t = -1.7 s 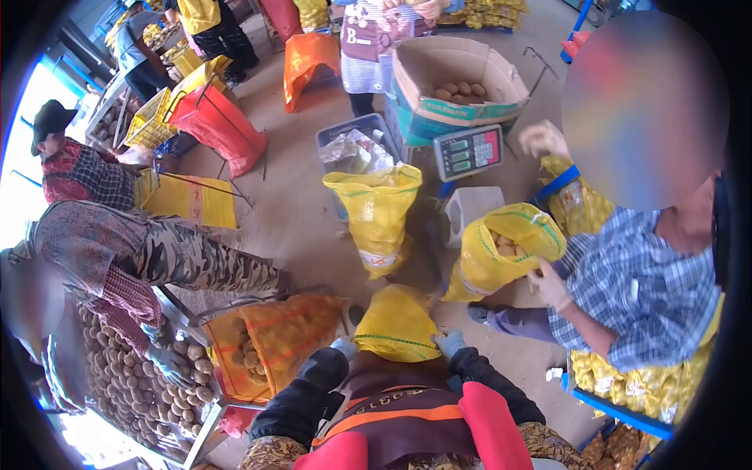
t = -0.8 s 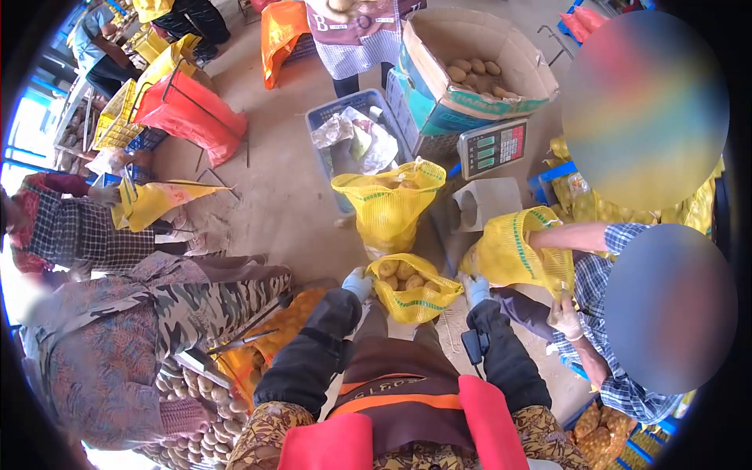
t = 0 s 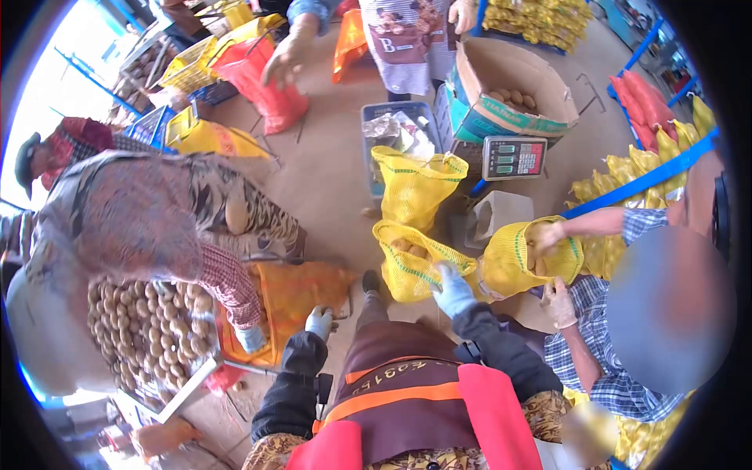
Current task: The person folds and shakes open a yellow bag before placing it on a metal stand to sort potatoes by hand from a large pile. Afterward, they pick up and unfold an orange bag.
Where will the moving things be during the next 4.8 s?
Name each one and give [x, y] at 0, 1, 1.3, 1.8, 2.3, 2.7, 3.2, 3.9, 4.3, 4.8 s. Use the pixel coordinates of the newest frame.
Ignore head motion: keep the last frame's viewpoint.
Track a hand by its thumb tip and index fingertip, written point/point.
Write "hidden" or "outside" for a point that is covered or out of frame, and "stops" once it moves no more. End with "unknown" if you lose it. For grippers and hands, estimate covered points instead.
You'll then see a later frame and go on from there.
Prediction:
yellow mesh sack of potatoes: [417, 261] [296, 382] stops
folded yellow mesh bag: hidden [200, 372] [200, 372] [200, 372] [200, 372] [200, 372] [199, 367] [210, 369] [177, 379] [127, 417]
left hand: [329, 309]/[331, 307] [320, 467]/[321, 463] outside outside [220, 469]/[221, 467] [154, 425]/[153, 423] [158, 390]/[159, 384] [168, 386]/[169, 382] [137, 394]/[135, 392] [103, 444]/[101, 437]
right hand: [432, 287]/[439, 266] [387, 348]/[386, 340] [313, 427]/[315, 421] [183, 438]/[174, 434] [168, 422]/[155, 414] [156, 420]/[143, 412] [152, 416]/[144, 410] [152, 415]/[147, 410] [149, 415]/[143, 410] [156, 420]/[147, 410]

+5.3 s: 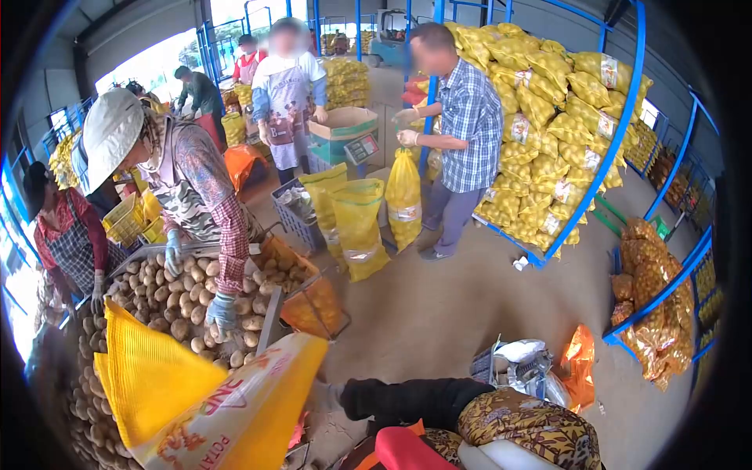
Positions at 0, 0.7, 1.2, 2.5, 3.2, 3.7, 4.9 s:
folded yellow mesh bag: [217, 405] [349, 377] [372, 396] [390, 433] [391, 411] [390, 406] [395, 406]
bundle of yellow mesh bags: hidden hidden hidden [266, 446] [266, 446] [285, 445] [312, 446]
left hand: outside [297, 420]/[297, 417] [324, 431]/[323, 427] outside [399, 445]/[400, 444] [386, 438]/[386, 437] [388, 439]/[389, 438]
right hand: [286, 414]/[273, 389] [372, 369]/[378, 349] [375, 347]/[379, 343] [364, 428]/[363, 421] [334, 433]/[322, 436] [306, 432]/[290, 435] [329, 427]/[329, 427]

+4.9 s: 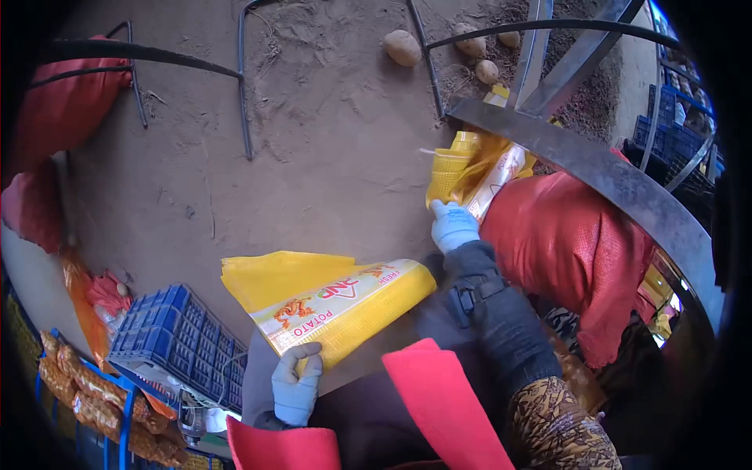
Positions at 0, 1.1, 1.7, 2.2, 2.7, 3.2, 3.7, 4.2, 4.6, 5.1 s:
folded yellow mesh bag: [327, 303] hidden outside outside outside hidden hidden hidden hidden hidden
bundle of yellow mesh bags: [479, 170] hidden hidden hidden outside outside hidden hidden hidden hidden

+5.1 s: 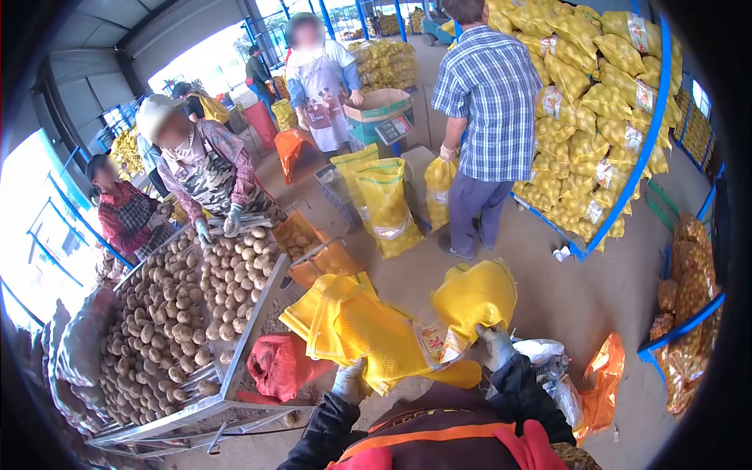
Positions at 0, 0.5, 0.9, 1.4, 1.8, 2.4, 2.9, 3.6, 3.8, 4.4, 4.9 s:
bundle of yellow mesh bags: [358, 331] [359, 330] [353, 329] [389, 333] [448, 334] [447, 343] [434, 330] [412, 323] [414, 320] [415, 341] [389, 349]
right hand: [477, 325]/[474, 314] [488, 329]/[486, 322] [488, 325]/[487, 317] [471, 329]/[472, 325] [430, 381]/[431, 372] [435, 390]/[437, 380] [412, 392]/[415, 379] [438, 356]/[451, 340] [433, 349]/[432, 339] [454, 329]/[445, 328] [529, 317]/[528, 312]

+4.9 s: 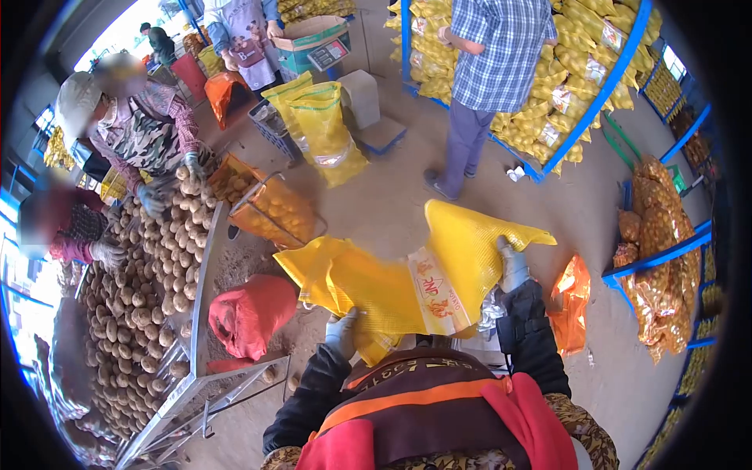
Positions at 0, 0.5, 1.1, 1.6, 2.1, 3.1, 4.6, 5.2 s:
folded yellow mesh bag: hidden [371, 330] [358, 325] [358, 319] [358, 314] [367, 296] [331, 297] [277, 292]
bundle of yellow mesh bags: [347, 288] [313, 266] [296, 261] [294, 264] [306, 264] [307, 276] [332, 235] [267, 243]
empty yellow mesh bag: [447, 276] [441, 271] [432, 260] [435, 262] [467, 255] [530, 268] [475, 344] [475, 344]
left hand: [358, 310]/[359, 303] [342, 290]/[340, 280] [332, 288]/[329, 278] [338, 293]/[334, 281] [327, 290]/[325, 283] [298, 302]/[307, 298] [304, 299]/[309, 295] [260, 297]/[256, 289]
right hand: [498, 238]/[495, 234] [545, 282]/[548, 272] [545, 272]/[544, 264] [548, 273]/[542, 266] [574, 271]/[567, 263] [576, 256]/[564, 247] [375, 243]/[380, 246] [333, 266]/[328, 262]

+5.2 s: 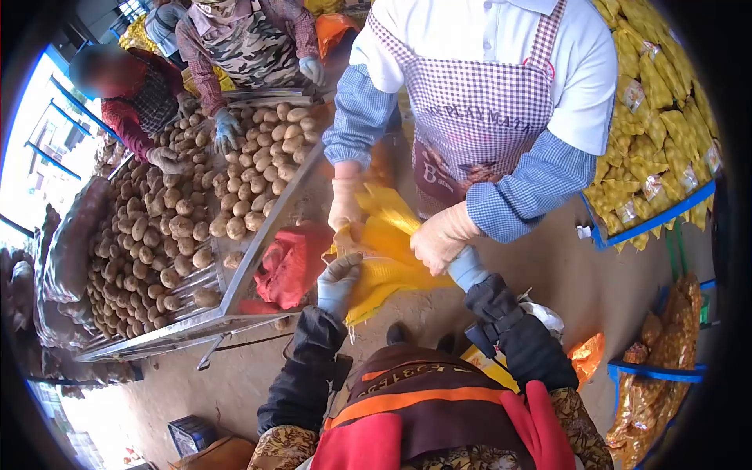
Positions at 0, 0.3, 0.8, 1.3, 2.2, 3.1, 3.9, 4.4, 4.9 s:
folded yellow mesh bag: [378, 268] [308, 164] [308, 164] [308, 164] [308, 164] [308, 164] [308, 164] [341, 391] [320, 402]
bundle of yellow mesh bags: [388, 211] [540, 316] stops
empty yellow mesh bag: [488, 367] [488, 367] [488, 367] [488, 367] [488, 367] [520, 373] [559, 368] [498, 375] [498, 375]
left hand: [356, 266]/[354, 255] [347, 239]/[330, 216] [399, 324]/[392, 301] [437, 353]/[433, 347] [450, 367]/[444, 363] [441, 372]/[438, 366] [448, 379]/[430, 363] [376, 398]/[351, 382] [279, 400]/[301, 379]
right hand: [449, 265]/[441, 257] [459, 270]/[457, 260] [507, 406]/[513, 405] [514, 421]/[517, 426] [510, 413]/[511, 412] [518, 409]/[510, 414] [559, 373]/[562, 369] [525, 392]/[531, 386] [331, 420]/[323, 383]

